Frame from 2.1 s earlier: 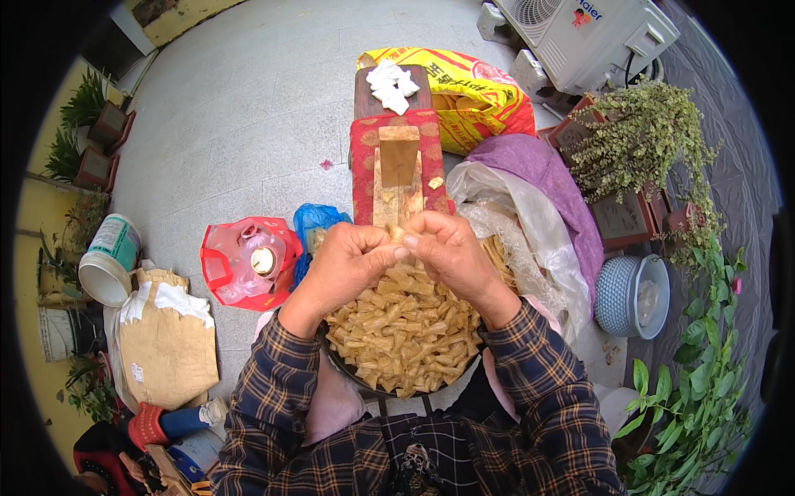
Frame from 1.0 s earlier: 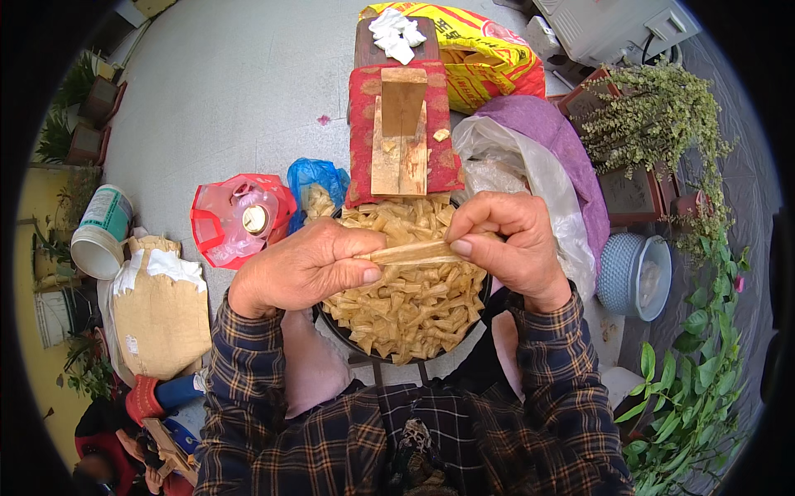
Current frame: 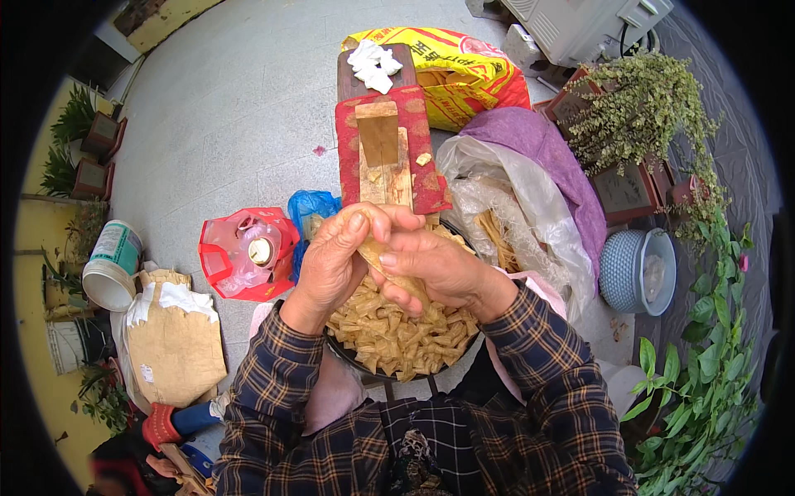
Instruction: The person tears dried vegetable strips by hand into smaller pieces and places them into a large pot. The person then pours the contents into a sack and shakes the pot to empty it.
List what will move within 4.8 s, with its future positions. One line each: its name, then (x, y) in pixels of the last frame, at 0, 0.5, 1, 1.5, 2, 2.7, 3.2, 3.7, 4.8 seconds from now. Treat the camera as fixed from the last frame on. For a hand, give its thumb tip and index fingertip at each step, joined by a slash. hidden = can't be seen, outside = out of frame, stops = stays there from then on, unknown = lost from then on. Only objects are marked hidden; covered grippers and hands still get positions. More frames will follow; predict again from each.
dried vegetable strip: (383, 258) (444, 212) (421, 177) (408, 172) (437, 206) (308, 296) (410, 411) (436, 416) hidden
left hand: (355, 213)/(392, 227) (401, 241)/(383, 207) (375, 193)/(368, 174) (372, 185)/(366, 171) (226, 179)/(244, 174) (303, 308)/(306, 285) (412, 418)/(391, 416) (423, 417)/(406, 431) (402, 298)/(391, 269)
right hand: (381, 253)/(379, 278) (452, 179)/(421, 198) (429, 167)/(431, 174) (415, 166)/(417, 172) (416, 211)/(415, 219) (306, 283)/(334, 293) (415, 421)/(433, 424) (447, 416)/(462, 429) (438, 271)/(435, 247)

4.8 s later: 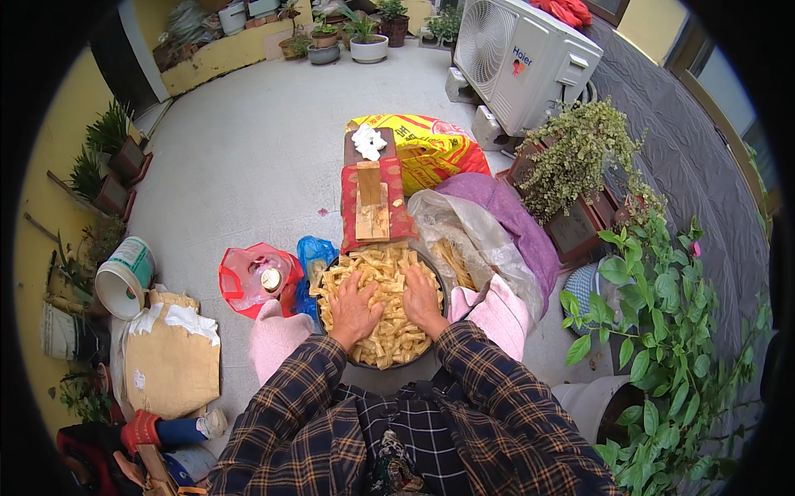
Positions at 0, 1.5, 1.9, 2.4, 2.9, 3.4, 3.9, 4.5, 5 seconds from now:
yellow printed woven sack: (435, 149) (432, 150) (436, 156) (443, 152) (457, 130) (457, 121) (447, 139) (467, 136) (467, 136)
brown paper sack with blue print: hidden (412, 152) (412, 152) (434, 135) (441, 112) (456, 98) (463, 63) (448, 42) (394, 47)
left hand: (382, 305)/(374, 285) (390, 322)/(376, 304) (372, 323)/(373, 311) (388, 317)/(374, 301) (385, 314)/(376, 293) (383, 314)/(376, 290) (386, 314)/(372, 286) (382, 313)/(370, 286) (366, 274)/(317, 233)
right hand: (409, 288)/(407, 269) (430, 152)/(433, 149) (437, 163)/(439, 157) (468, 128)/(465, 126) (475, 87)/(474, 89) (493, 57)/(489, 54) (511, 6)/(509, 3) outside outside

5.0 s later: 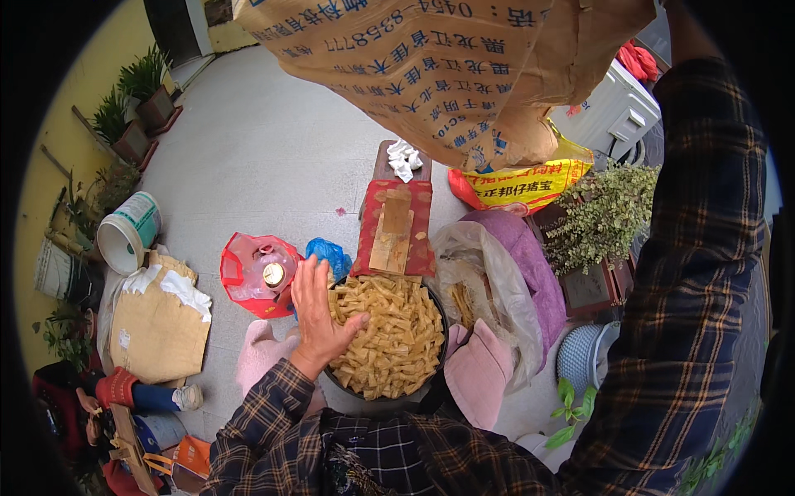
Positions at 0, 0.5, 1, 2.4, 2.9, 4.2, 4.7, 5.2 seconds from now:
brown paper sack with blue print: (453, 68) (36, 290) (64, 286) (253, 369) (269, 376) (244, 380) (200, 372) (200, 385)
red bag holding a pink bottle: (261, 273) (261, 273) (261, 273) (261, 273) (273, 277) (284, 241) stops
left hand: (369, 315)/(325, 262) (163, 228)/(124, 212) unknown
right hand: (631, 29)/(623, 27) (662, 26)/(645, 18) unknown

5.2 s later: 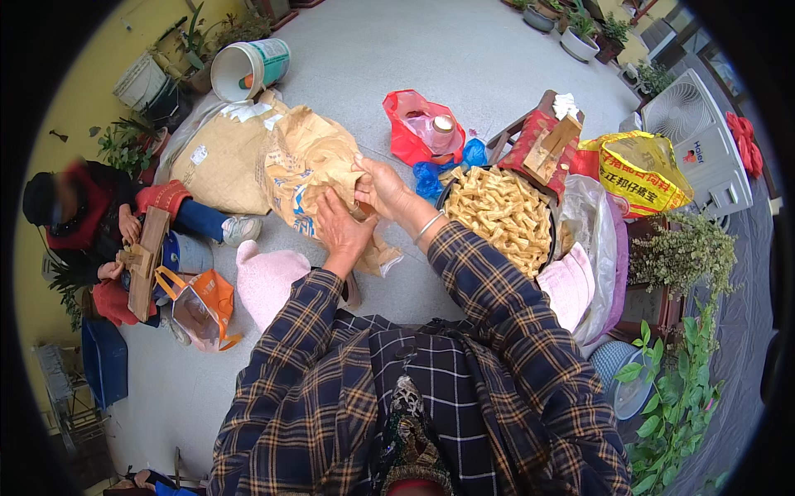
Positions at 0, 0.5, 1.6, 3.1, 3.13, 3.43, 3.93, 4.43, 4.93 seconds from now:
black bucket of dried vegetable pieces: (499, 221) (494, 231) (447, 247) (375, 264) stops
brown paper sack with blue print: (317, 180) (350, 183) (332, 186) (267, 188) (271, 184) (275, 169) (259, 156) (282, 162) (316, 177)
left hand: (372, 219)/(337, 189) (397, 221)/(395, 219) (391, 255)/(377, 241) (277, 189)/(273, 197) (273, 181)/(271, 188) (273, 172)/(280, 173) (266, 166)/(262, 173) (274, 168)/(272, 170) (322, 210)/(316, 214)
right hand: (358, 155)/(351, 167) (561, 220)/(561, 224) (508, 235)/(508, 235) (391, 168)/(393, 168) (377, 167)/(382, 168) (298, 208)/(321, 200) (282, 169)/(278, 165) (326, 206)/(320, 201) (405, 216)/(400, 210)

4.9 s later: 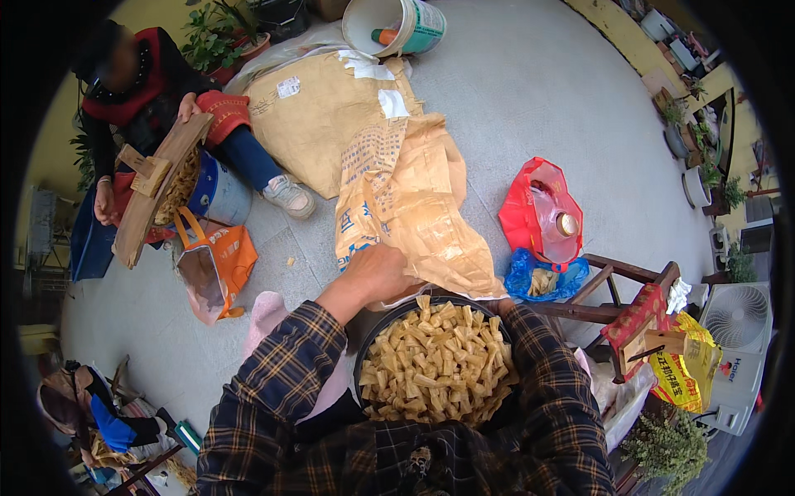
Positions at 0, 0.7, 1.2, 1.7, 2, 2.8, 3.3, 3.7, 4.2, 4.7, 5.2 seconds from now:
black bucket of dried vegetable pieces: (436, 362) (436, 362) (436, 362) (436, 362) (436, 362) (434, 385) (427, 389) (417, 374) (416, 383) (422, 377) (429, 380)
brown paper sack with blue print: (410, 208) (399, 195) (411, 183) (397, 191) (432, 216) (441, 274) (447, 283) (430, 270) (428, 272) (439, 297) (439, 281)
left hand: (407, 275)/(395, 270) (421, 256)/(405, 256) (376, 247)/(363, 243) (353, 253)/(352, 253) (389, 288)/(385, 282) (370, 345)/(359, 340) (359, 350)/(349, 353) (347, 340)/(345, 341) (351, 347)/(350, 337) (354, 345)/(349, 342) (348, 339)/(342, 342)
right hand: (473, 295)/(470, 284) (450, 250)/(462, 230) (469, 207)/(472, 201) (471, 246)/(469, 241) (509, 285)/(512, 286) (518, 341)/(519, 339) (509, 351)/(507, 345) (477, 405)/(491, 394) (414, 379)/(419, 358) (494, 384)/(498, 372) (521, 335)/(517, 328)

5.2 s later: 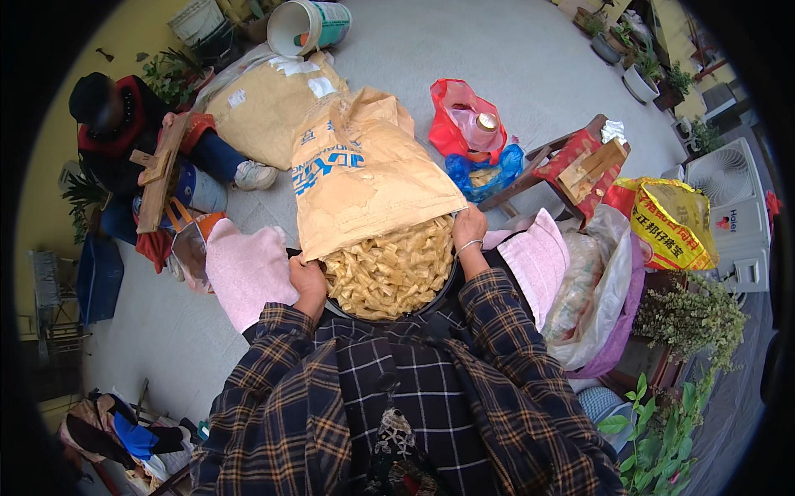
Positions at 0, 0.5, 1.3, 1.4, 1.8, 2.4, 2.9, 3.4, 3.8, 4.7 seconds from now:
black bucket of dried vegetable pieces: (388, 267) (389, 275) (392, 247) (397, 239) (388, 227) (380, 201) (378, 193) (378, 203) (394, 215) (394, 210)
brown paper sack with blue print: (369, 176) (371, 178) (366, 151) (368, 143) (364, 124) (357, 109) (355, 106) (343, 118) (342, 118) (326, 130)
left hand: (312, 251)/(309, 257) (314, 254)/(311, 261) (315, 218)/(324, 217) (317, 209)/(321, 212) (307, 180)/(307, 181) (321, 155)/(318, 158) (347, 147)/(336, 153) (363, 160)/(350, 158) (369, 169)/(350, 158) (335, 192)/(320, 202)
right hand: (460, 205)/(459, 204) (463, 226)/(462, 230) (464, 169)/(464, 166) (462, 157)/(461, 155) (430, 139)/(440, 146) (421, 131)/(426, 134) (395, 135)/(401, 131) (410, 139)/(411, 139) (465, 208)/(485, 207) (440, 242)/(446, 254)

